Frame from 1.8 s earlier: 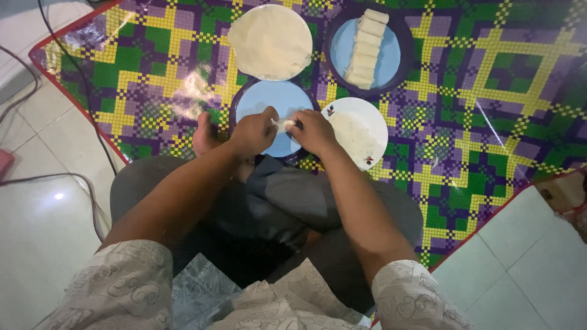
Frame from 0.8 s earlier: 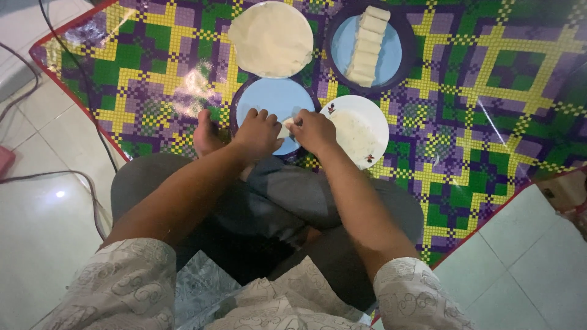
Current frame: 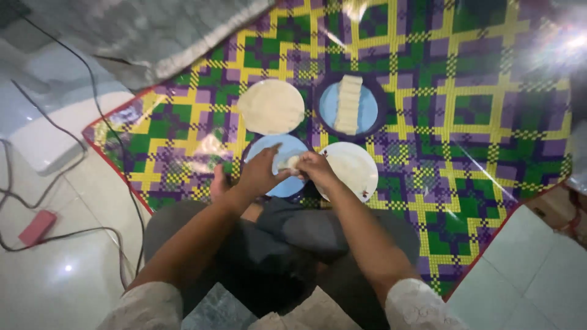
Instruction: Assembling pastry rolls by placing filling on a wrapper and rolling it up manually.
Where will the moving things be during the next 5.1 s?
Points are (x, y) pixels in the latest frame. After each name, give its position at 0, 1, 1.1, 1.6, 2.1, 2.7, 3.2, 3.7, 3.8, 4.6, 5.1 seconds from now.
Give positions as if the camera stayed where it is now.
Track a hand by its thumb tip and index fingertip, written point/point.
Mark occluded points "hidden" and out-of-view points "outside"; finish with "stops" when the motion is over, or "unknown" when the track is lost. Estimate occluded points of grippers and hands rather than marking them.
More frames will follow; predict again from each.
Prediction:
pale pastry roll: (291, 164) (313, 228) (319, 232) (342, 272) (343, 248) (336, 242) (334, 240) (333, 243) (333, 242) (335, 245) (335, 251)
left hand: (292, 172)/(280, 145) (312, 244)/(312, 215) (316, 248)/(314, 217) (337, 283)/(337, 239) (337, 248)/(336, 218) (329, 239)/(331, 212) (324, 234)/(326, 210) (323, 234)/(325, 208) (323, 235)/(325, 207) (325, 237)/(327, 210) (326, 240)/(330, 213)
right hand: (296, 164)/(298, 164) (324, 238)/(334, 207) (331, 242)/(342, 212) (359, 287)/(384, 268) (369, 268)/(383, 255) (364, 259)/(377, 250) (358, 261)/(366, 250) (366, 285)/(377, 251) (373, 285)/(381, 251) (370, 282)/(375, 252) (370, 294)/(380, 252)

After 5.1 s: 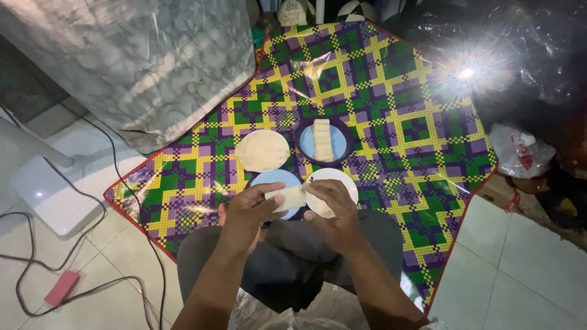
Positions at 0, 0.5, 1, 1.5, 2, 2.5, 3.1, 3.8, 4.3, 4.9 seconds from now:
pale pastry roll: (285, 198) (286, 201) (283, 197) (285, 188) (310, 166) (317, 163) (297, 162) (305, 177) stops
left hand: (281, 198)/(284, 186) (282, 199)/(284, 190) (279, 199)/(279, 186) (280, 193)/(279, 180) (312, 167)/(311, 158) (320, 163)/(316, 149) (293, 162)/(300, 159) (303, 175)/(306, 172) (301, 182)/(304, 178) (304, 181)/(306, 176)
right hand: (303, 209)/(304, 184) (293, 217)/(297, 194) (303, 201)/(307, 185) (299, 203)/(299, 183) (316, 175)/(316, 147) (322, 169)/(321, 157) (305, 173)/(307, 173) (317, 167)/(311, 165) (314, 170)/(309, 169) (314, 169)/(314, 166)

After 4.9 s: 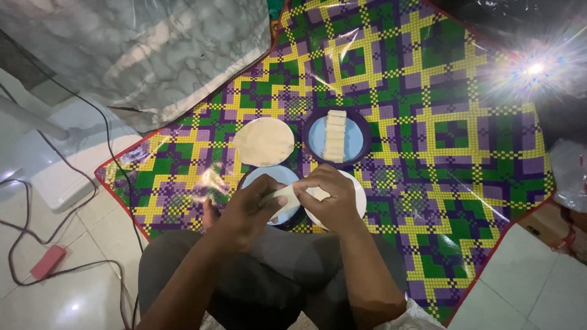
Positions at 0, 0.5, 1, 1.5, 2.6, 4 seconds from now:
right hand: (296, 187)/(294, 185) (300, 192)/(298, 181) (297, 202)/(296, 197) (293, 197)/(296, 188) (303, 193)/(293, 188) (299, 192)/(298, 194)

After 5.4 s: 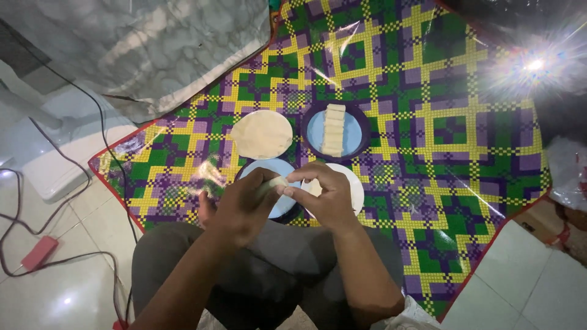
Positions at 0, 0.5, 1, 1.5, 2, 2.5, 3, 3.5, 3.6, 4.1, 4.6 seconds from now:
pale pastry roll: (273, 187) (271, 198) (273, 201) (262, 216) (254, 227) (240, 268) (222, 265) (207, 232) (211, 223) (318, 155) (332, 154)
left hand: (277, 187)/(281, 180) (282, 208)/(281, 190) (284, 223)/(279, 186) (263, 231)/(260, 200) (264, 255)/(248, 214) (243, 291)/(230, 250) (223, 289)/(208, 241) (199, 257)/(198, 218) (204, 243)/(201, 211) (320, 165)/(309, 158) (331, 152)/(320, 159)
right hand: (285, 190)/(288, 175) (285, 192)/(281, 187) (291, 189)/(287, 190) (281, 213)/(276, 197) (270, 224)/(268, 201) (259, 280)/(251, 246) (240, 282)/(237, 245) (232, 243)/(217, 219) (232, 235)/(219, 214) (330, 161)/(333, 142) (339, 160)/(340, 152)

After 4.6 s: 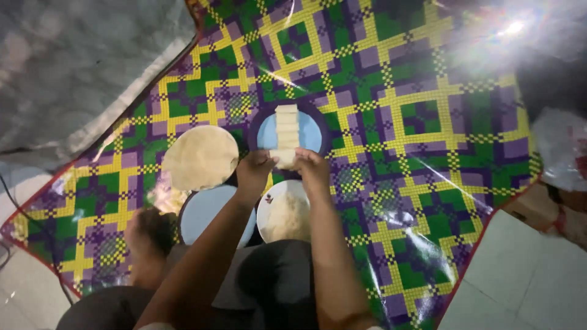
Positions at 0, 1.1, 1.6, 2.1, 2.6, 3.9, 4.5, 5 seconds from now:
thin round pastry wrapper: (200, 158) (200, 158) (200, 158) (200, 158) (200, 158) (189, 158) stops
left hand: (279, 159)/(267, 168) (280, 156)/(282, 150) (250, 191)/(250, 177) (201, 244)/(176, 210) (195, 261)/(177, 227) (211, 200)/(206, 178) (214, 199)/(207, 181) (215, 200)/(211, 180)
right hand: (294, 162)/(296, 151) (295, 152)/(300, 149) (295, 150)/(303, 136) (247, 192)/(244, 155) (260, 214)/(251, 186) (230, 179)/(230, 173) (230, 185)/(230, 169) (225, 184)/(223, 165)

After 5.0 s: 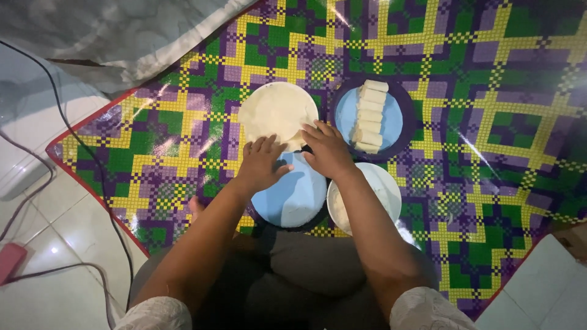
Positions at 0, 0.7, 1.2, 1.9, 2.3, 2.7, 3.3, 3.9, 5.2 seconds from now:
thin round pastry wrapper: (278, 117) (283, 131) (275, 153) (270, 171) (267, 170) (264, 174) (267, 177) (269, 181) (272, 183)
left hand: (291, 168)/(284, 145) (283, 147)/(285, 128) (274, 139)/(276, 132) (267, 149)/(277, 134) (265, 160)/(271, 147) (263, 166)/(261, 155) (263, 165)/(262, 157) (269, 165)/(266, 159) (270, 165)/(269, 159)
right hand: (304, 153)/(302, 132) (305, 142)/(299, 124) (309, 139)/(318, 110) (292, 156)/(284, 139) (295, 163)/(292, 156) (314, 142)/(312, 131) (306, 143)/(307, 121) (305, 141)/(306, 122) (300, 145)/(300, 125)

